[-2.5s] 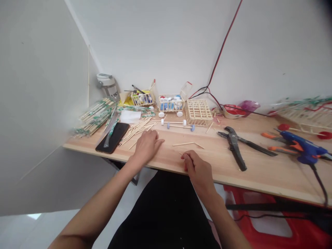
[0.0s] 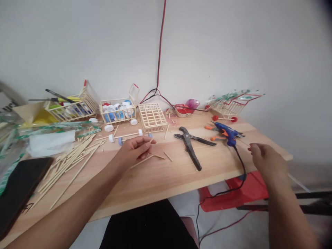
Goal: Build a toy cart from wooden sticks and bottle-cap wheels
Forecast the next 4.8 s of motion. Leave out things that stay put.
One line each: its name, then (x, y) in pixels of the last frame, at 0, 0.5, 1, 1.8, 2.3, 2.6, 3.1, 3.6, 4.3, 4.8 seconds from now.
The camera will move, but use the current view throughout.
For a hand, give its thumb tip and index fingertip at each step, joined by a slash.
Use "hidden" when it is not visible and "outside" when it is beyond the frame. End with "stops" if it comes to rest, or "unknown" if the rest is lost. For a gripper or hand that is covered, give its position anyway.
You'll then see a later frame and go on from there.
blue hot glue gun: (228, 133) (241, 130) (261, 125) (217, 140) (213, 145) (211, 147) (190, 142) (165, 141) (165, 144) (162, 144)
longer wooden stick piece: (147, 143) (147, 144) (147, 142) (151, 147) (151, 148) (151, 148) (155, 153) (147, 157) (150, 155) (149, 155)
left hand: (153, 143)/(155, 143) (153, 145)/(155, 144) (154, 143)/(155, 144) (156, 148)/(158, 151) (156, 149)/(158, 154) (155, 148)/(158, 153) (165, 161)/(169, 155) (163, 172)/(162, 159) (166, 168)/(165, 160) (165, 167)/(163, 164)

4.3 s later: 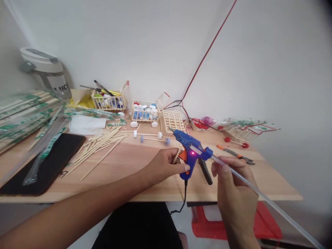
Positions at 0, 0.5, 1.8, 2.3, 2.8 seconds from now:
blue hot glue gun: (191, 149) (188, 148) (222, 156) (221, 160) (222, 160)
longer wooden stick piece: (177, 155) (176, 155) (175, 148) (176, 151) (176, 152)
left hand: (193, 169)/(189, 163) (191, 168)/(187, 166) (178, 151)/(181, 160) (178, 152)/(178, 159) (178, 154)/(179, 161)
right hand: (220, 163)/(219, 161) (215, 158)/(214, 160) (218, 163)/(209, 165) (219, 167)/(211, 172) (219, 167)/(215, 177)

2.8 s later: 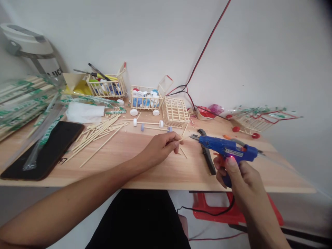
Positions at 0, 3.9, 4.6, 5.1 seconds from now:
left hand: (180, 143)/(180, 151) (179, 144)/(183, 148) (182, 143)/(186, 147) (182, 141)/(185, 145)

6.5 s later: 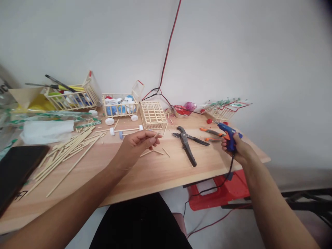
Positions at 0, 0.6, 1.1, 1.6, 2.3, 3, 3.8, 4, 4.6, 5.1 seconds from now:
blue hot glue gun: (229, 134) (223, 138) stops
longer wooden stick piece: (153, 138) (152, 137) (151, 135) (148, 135) (133, 130) (126, 127) (129, 128) stops
short wooden stick piece: (166, 152) (166, 152) (166, 152) (166, 152) (168, 139) (140, 122) (136, 127) stops
left hand: (156, 138)/(160, 137) (156, 138)/(159, 137) (154, 136)/(157, 134) (152, 136)/(154, 134) (135, 132)/(138, 132) (125, 128)/(131, 127) (127, 131)/(133, 130) stops
right hand: (232, 132)/(224, 136) (223, 138)/(224, 150) (232, 141)/(235, 149) (178, 152)/(179, 152) (170, 143)/(173, 145) (145, 126)/(144, 127) (142, 131)/(141, 132) stops

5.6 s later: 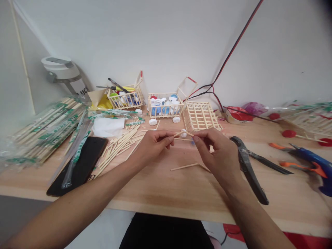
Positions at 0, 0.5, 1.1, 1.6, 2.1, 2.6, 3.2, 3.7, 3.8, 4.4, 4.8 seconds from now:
left hand: (174, 137)/(180, 135) (174, 137)/(180, 134) (173, 138)/(179, 134) (172, 137)/(179, 136) (172, 138)/(177, 140) stops

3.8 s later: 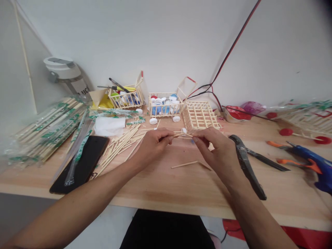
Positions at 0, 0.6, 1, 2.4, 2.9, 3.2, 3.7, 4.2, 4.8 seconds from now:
longer wooden stick piece: (176, 136) (176, 135) (176, 134) (176, 133) (176, 133) (176, 133) (177, 134) (177, 134) (185, 141)
short wooden stick piece: (189, 135) (189, 134) (189, 135) (189, 134) (189, 134) (189, 134) (189, 133) (189, 134) (196, 140)
left hand: (172, 137)/(177, 140) (172, 137)/(177, 138) (172, 137)/(178, 138) (172, 137)/(178, 135) (173, 136)/(178, 135) (173, 136)/(179, 134) (174, 136)/(179, 135) (175, 137)/(179, 137) (183, 143)/(186, 145)
right hand: (197, 138)/(193, 139) (197, 138)/(194, 139) (197, 138)/(194, 139) (196, 137)/(194, 139) (195, 137)/(194, 139) (195, 137)/(193, 139) (195, 136)/(194, 139) (196, 137)/(194, 139) (202, 144)/(200, 144)

